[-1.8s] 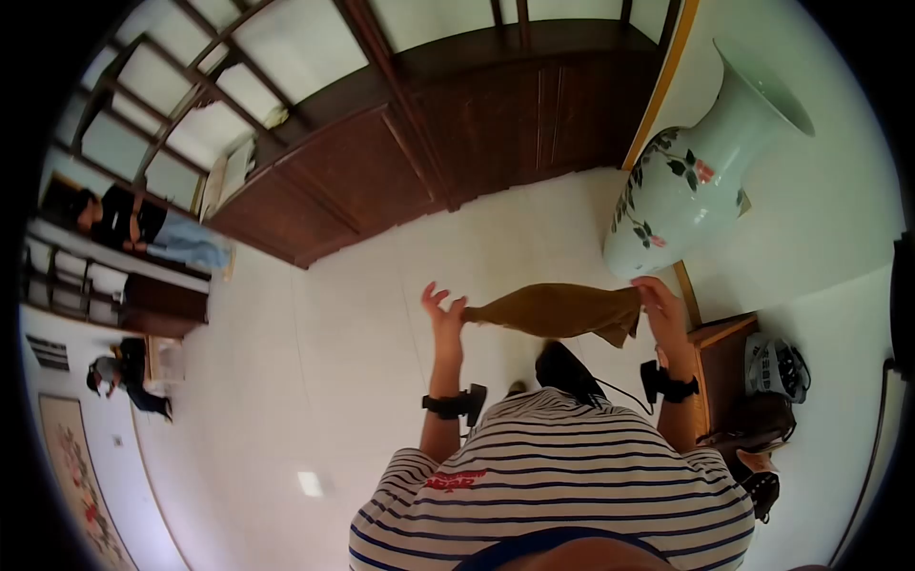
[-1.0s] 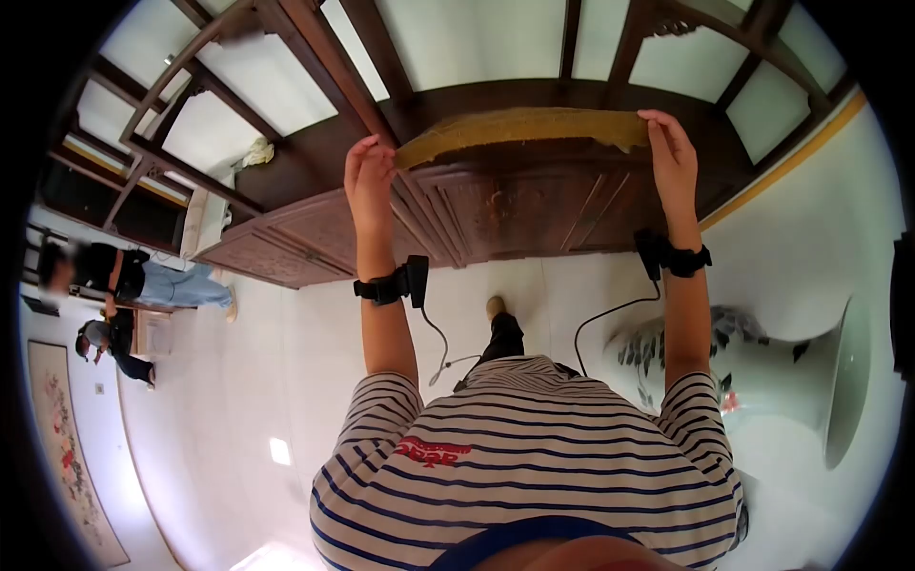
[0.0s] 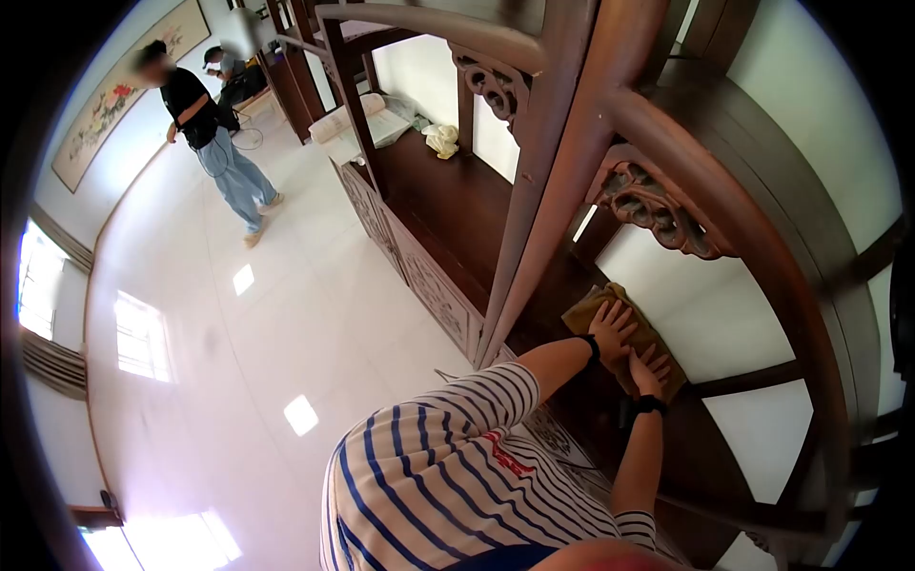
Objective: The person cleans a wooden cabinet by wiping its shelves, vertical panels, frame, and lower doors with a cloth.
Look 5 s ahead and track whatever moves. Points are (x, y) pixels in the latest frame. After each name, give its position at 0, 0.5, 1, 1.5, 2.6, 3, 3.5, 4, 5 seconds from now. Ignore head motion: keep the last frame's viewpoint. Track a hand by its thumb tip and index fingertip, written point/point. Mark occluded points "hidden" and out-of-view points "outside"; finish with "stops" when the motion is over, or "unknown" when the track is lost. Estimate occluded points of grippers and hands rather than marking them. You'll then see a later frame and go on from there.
mustard-yellow cloth: (626, 340) (625, 350) (602, 381) (562, 312) (537, 306) (511, 313) (502, 316) (507, 352) (642, 380)
left hand: (632, 347)/(636, 322) (620, 355)/(623, 327) (574, 397)/(581, 378) (556, 354)/(560, 344) (493, 255)/(538, 240) (490, 293)/(518, 278) (484, 312)/(481, 298) (514, 357)/(501, 349) (621, 335)/(613, 319)
right hand: (636, 346)/(653, 350) (624, 359)/(647, 352) (592, 396)/(613, 383) (584, 339)/(588, 320) (515, 329)/(523, 315) (500, 322)/(505, 310) (502, 329)/(522, 317) (475, 392)/(509, 356) (679, 423)/(677, 400)

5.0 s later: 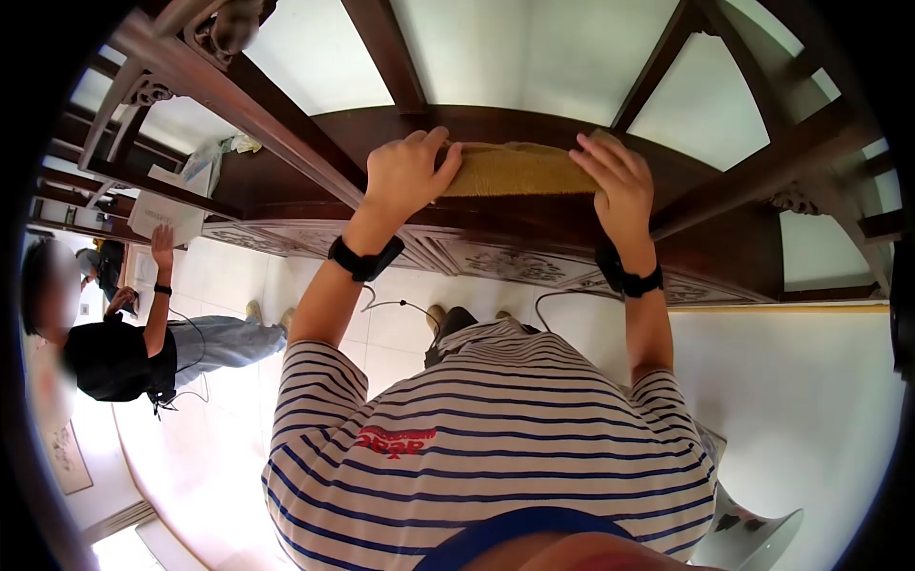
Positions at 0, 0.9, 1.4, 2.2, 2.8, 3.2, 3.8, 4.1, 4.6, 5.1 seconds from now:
mustard-yellow cloth: (518, 170) (512, 133) (521, 139) (532, 199) (740, 203) (669, 204) (623, 237) (619, 245) (612, 269) (554, 259)
left hand: (458, 152)/(443, 145) (506, 143)/(493, 120) (511, 149)/(501, 124) (514, 211)/(517, 190) (726, 224)/(714, 152) (684, 219)/(665, 182) (643, 244)/(637, 226) (627, 257)/(611, 231) (608, 288)/(592, 241) (530, 237)/(510, 223)
right hand: (597, 180)/(572, 160) (513, 137)/(538, 121) (522, 142)/(541, 123) (526, 218)/(534, 208) (760, 236)/(773, 216) (680, 206)/(692, 188) (638, 231)/(635, 216) (642, 241)/(635, 228) (628, 274)/(628, 264) (579, 267)/(588, 235)

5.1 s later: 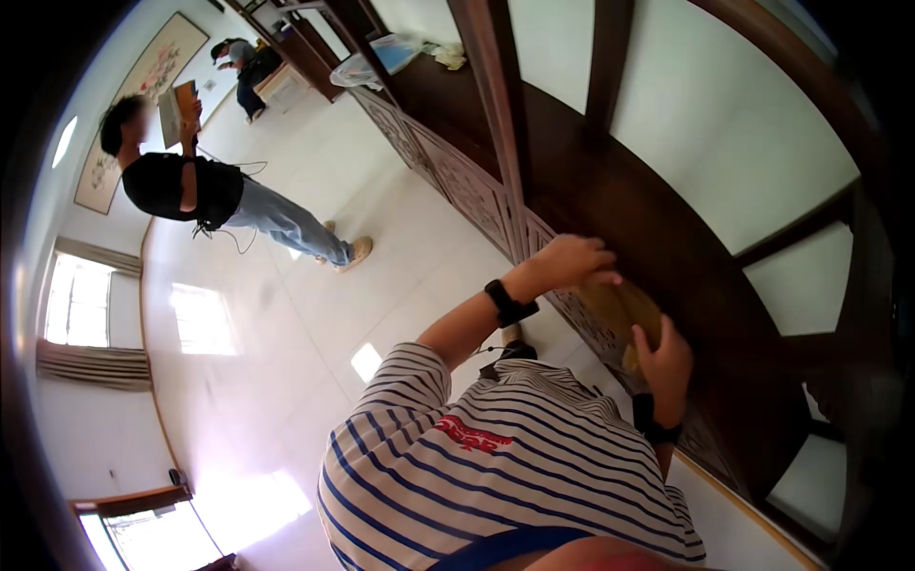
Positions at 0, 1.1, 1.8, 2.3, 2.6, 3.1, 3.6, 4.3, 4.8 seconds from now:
mustard-yellow cloth: (619, 313) (659, 204) (646, 214) (607, 270) (520, 375) (510, 410) (537, 354) (855, 181) (870, 193)
left hand: (615, 281)/(607, 261) (648, 225)/(657, 204) (632, 223)/(642, 203) (571, 271)/(593, 268) (500, 353)/(511, 353) (494, 386)/(502, 388) (514, 320)/(530, 324) unknown
right hand: (633, 333)/(657, 316) (637, 229)/(671, 216) (626, 234)/(657, 223) (603, 319)/(609, 311) (535, 395)/(537, 388) (513, 441)/(514, 439) (555, 396)/(567, 387) unknown

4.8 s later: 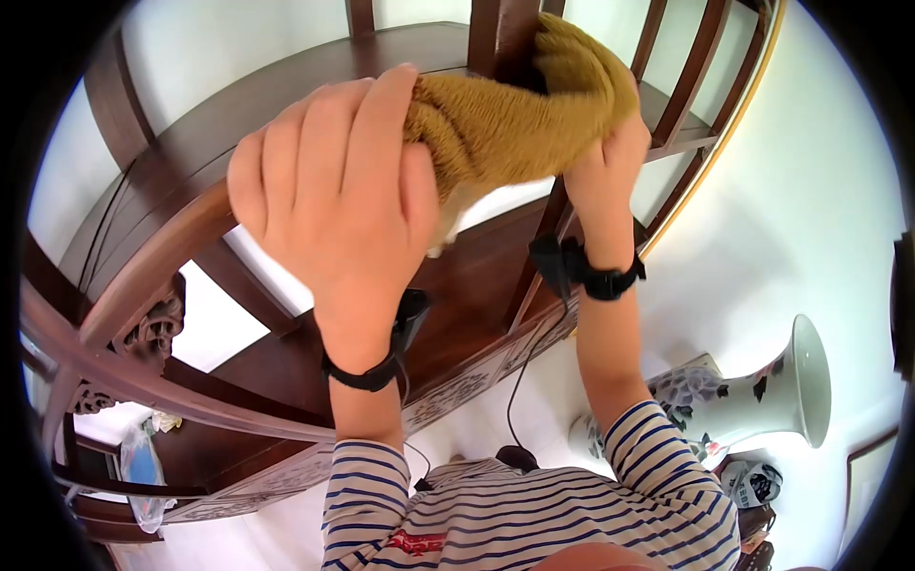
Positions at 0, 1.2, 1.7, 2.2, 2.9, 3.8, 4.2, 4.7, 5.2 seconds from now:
mustard-yellow cloth: (518, 126) (591, 201) (528, 269) (516, 285) (511, 334) (290, 423) (201, 407) (233, 402) (295, 430)
left hand: (379, 133)/(404, 79) (521, 226)/(523, 214) (514, 297)/(506, 281) (490, 291)/(496, 276) (492, 353)/(488, 343) (319, 464)/(270, 441) (203, 431)/(165, 411) (239, 417)/(203, 393) (307, 434)/(286, 421)
right hand: (576, 94)/(585, 65) (613, 173)/(622, 147) (509, 285)/(552, 247) (510, 299)/(526, 252) (517, 325)/(516, 299) (294, 387)/(275, 361) (228, 439)/(211, 336) (245, 410)/(244, 355) (307, 442)/(296, 422)

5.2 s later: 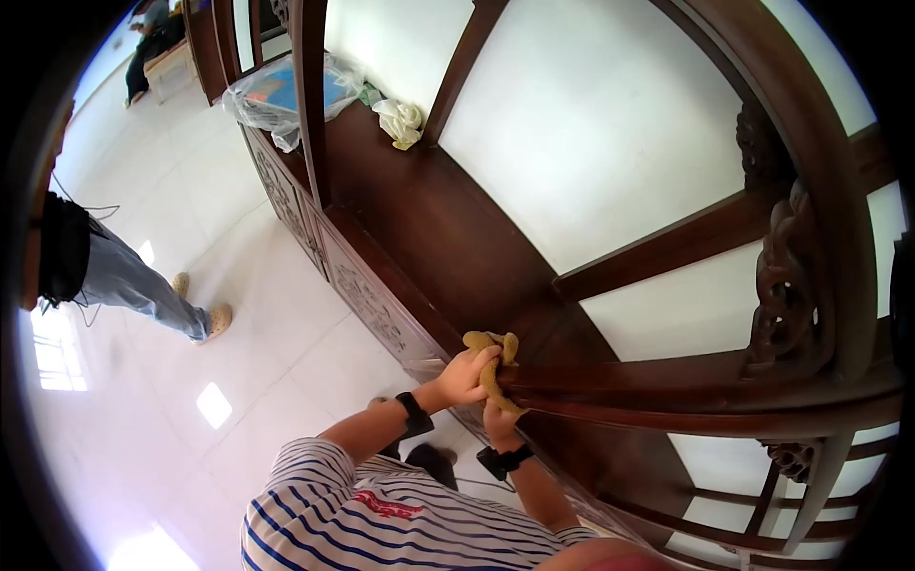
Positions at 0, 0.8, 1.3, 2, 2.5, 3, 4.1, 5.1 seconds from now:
mustard-yellow cloth: (495, 365) (493, 371) (487, 419) (489, 466) (527, 490) (550, 510) (568, 516) (569, 517)
left hand: (496, 382)/(499, 349) (496, 378)/(497, 349) (481, 434)/(483, 416) (480, 475)/(493, 469) (504, 506)/(525, 496) (528, 529)/(540, 511) (564, 524)/(582, 512) (572, 511)/(589, 497)
right hand: (487, 385)/(507, 366) (489, 389)/(507, 373) (512, 440)/(528, 418) (500, 481)/(510, 466) (540, 507)/(543, 504) (565, 514)/(569, 511) (577, 513)/(600, 508) (584, 513)/(592, 506)

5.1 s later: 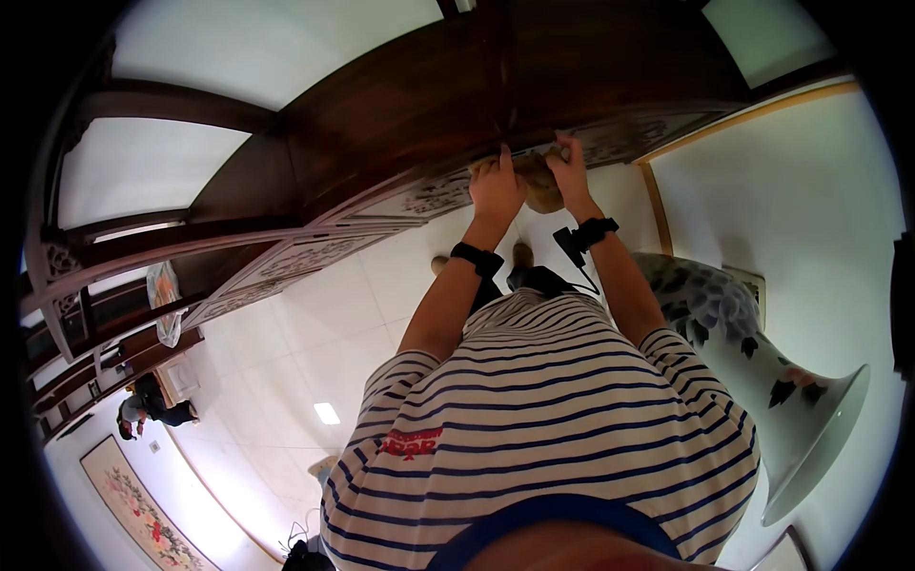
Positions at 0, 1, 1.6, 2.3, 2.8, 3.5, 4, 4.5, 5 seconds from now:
mustard-yellow cloth: (530, 180) (451, 212) (439, 244) (530, 271) (524, 268) (463, 250) (268, 290) (211, 275) (253, 275)
carved wooden cabinet door: (436, 193) (445, 223) (438, 239) (422, 244) (420, 238) (399, 233) (396, 251) (396, 251) hidden
left hand: (514, 174)/(503, 144) (427, 229)/(417, 219) (418, 216)/(409, 219) (534, 258)/(524, 251) (511, 264)/(509, 255) (450, 263)/(451, 253) (283, 308)/(255, 293) (239, 297)/(203, 284) (291, 275)/(278, 264)
right hand: (547, 156)/(554, 139) (482, 192)/(466, 167) (444, 234)/(436, 225) (551, 283)/(544, 268) (547, 268)/(532, 258) (494, 246)/(475, 234) (296, 282)/(276, 283) (212, 240)/(199, 251) (243, 269)/(243, 276)

